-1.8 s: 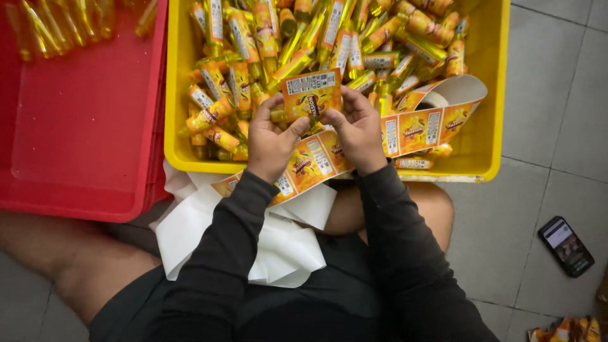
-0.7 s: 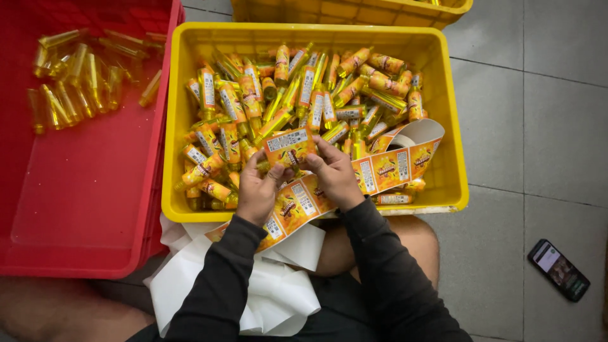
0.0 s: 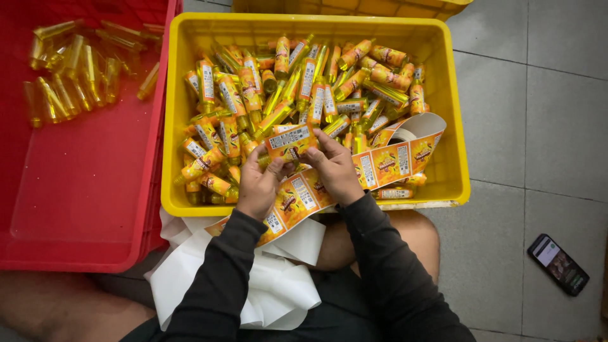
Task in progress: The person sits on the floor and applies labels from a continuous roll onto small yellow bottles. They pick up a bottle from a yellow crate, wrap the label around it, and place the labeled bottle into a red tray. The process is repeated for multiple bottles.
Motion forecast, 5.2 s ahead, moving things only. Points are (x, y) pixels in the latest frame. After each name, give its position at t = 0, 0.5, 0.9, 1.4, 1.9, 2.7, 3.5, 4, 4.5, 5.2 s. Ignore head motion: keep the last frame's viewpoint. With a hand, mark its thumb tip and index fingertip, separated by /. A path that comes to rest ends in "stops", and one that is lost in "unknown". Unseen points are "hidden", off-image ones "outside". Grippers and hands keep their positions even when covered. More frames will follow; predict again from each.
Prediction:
right hand: (310, 150)/(313, 128) (305, 153)/(310, 128) (307, 150)/(307, 126) (306, 150)/(308, 129) (300, 156)/(308, 129) (302, 152)/(305, 129) (308, 149)/(308, 126) (306, 151)/(306, 130) (299, 157)/(303, 130) (305, 152)/(305, 134)

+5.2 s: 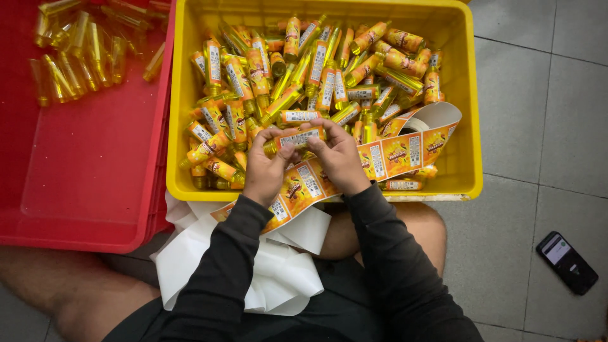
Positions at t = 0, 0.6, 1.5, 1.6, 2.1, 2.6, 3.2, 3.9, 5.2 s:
small yellow bottle: (295, 142) (293, 142) (292, 143) (294, 142) (297, 144) (298, 146) (334, 92) (349, 79) (349, 79)
orange sticker label: (299, 140) (297, 139) (296, 141) (298, 140) (300, 144) (302, 146) (334, 92) (349, 79) (349, 79)
roll strip of orange labels: (399, 155) (399, 155) (399, 155) (399, 155) (399, 155) (399, 155) (399, 155) (383, 147) (354, 136)
left hand: (291, 143)/(284, 135) (288, 144)/(280, 138) (291, 144)/(277, 137) (291, 142)/(281, 139) (296, 145)/(288, 135) (294, 145)/(293, 141) (278, 147)/(273, 135) (297, 186)/(284, 175) (306, 224)/(310, 210)
right hand: (313, 138)/(312, 120) (310, 140)/(312, 116) (311, 143)/(315, 119) (312, 140)/(314, 119) (310, 141)/(314, 126) (308, 143)/(310, 130) (322, 127)/(360, 89) (318, 140)/(315, 124) (347, 124)/(359, 106)

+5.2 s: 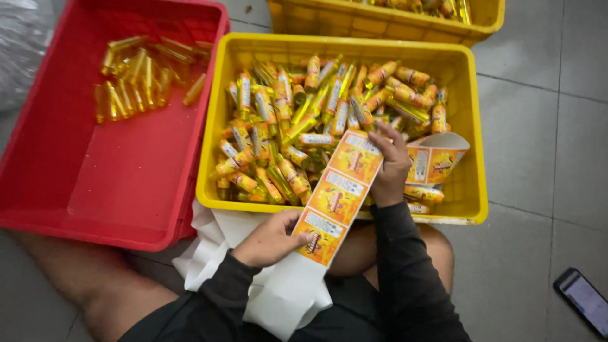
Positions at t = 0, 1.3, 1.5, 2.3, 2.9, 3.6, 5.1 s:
roll strip of orange labels: (366, 161) (362, 165) (367, 166) (422, 189) stops
small yellow bottle: (195, 89) (195, 89) (195, 89) (195, 89) (197, 85) (177, 122) (299, 152)
orange sticker label: (318, 237) (291, 202) (291, 199) (137, 224) (225, 148) (257, 180) (337, 160)
left hand: (318, 236)/(322, 224) (284, 229)/(294, 223) (284, 233)/(271, 245) (139, 236)/(142, 212) (198, 105)/(189, 93) (177, 126)/(172, 117) (302, 166)/(294, 143)
right hand: (359, 149)/(370, 134) (283, 219)/(281, 207) (289, 219)/(284, 211) (139, 233)/(135, 177) (241, 150)/(244, 159) (268, 178)/(271, 179) (339, 162)/(348, 151)

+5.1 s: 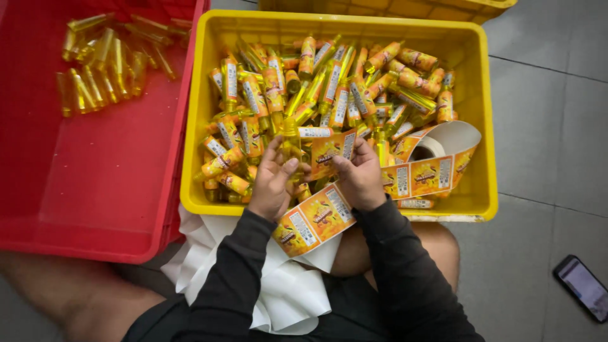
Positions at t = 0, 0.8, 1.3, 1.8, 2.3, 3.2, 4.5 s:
small yellow bottle: (291, 147) (295, 146) (295, 145) (297, 143) (297, 141) (302, 143) (308, 148)
orange sticker label: (333, 154) (344, 146) (339, 148) (332, 148) (332, 149) (327, 151) (323, 151)
left hand: (295, 162)/(285, 136) (298, 153)/(293, 133) (300, 154)/(296, 134) (298, 153)/(294, 132) (299, 153)/(295, 131) (305, 154)/(304, 133) (304, 159)/(312, 140)
right hand: (335, 157)/(344, 144) (346, 145)/(356, 137) (341, 149)/(351, 139) (334, 152)/(344, 140) (332, 149)/(342, 140) (328, 150)/(337, 140) (327, 151)/(336, 143)

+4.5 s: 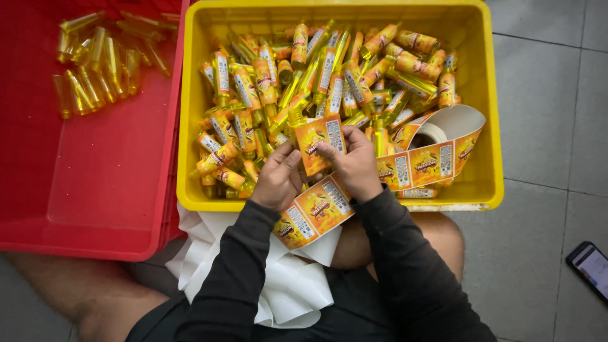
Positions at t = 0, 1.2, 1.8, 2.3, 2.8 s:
small yellow bottle: (304, 141) (294, 145) (284, 132) (287, 146) (305, 152)
orange sticker label: (320, 143) (313, 144) (303, 129) (307, 125) (315, 131)
left hand: (301, 152)/(309, 132) (316, 158)/(308, 131) (272, 137)/(277, 110) (302, 143)/(302, 134) (313, 151)/(309, 134)
right hand: (326, 143)/(335, 134) (313, 144)/(322, 135) (308, 163)/(331, 107) (325, 155)/(348, 109) (327, 151)/(334, 118)

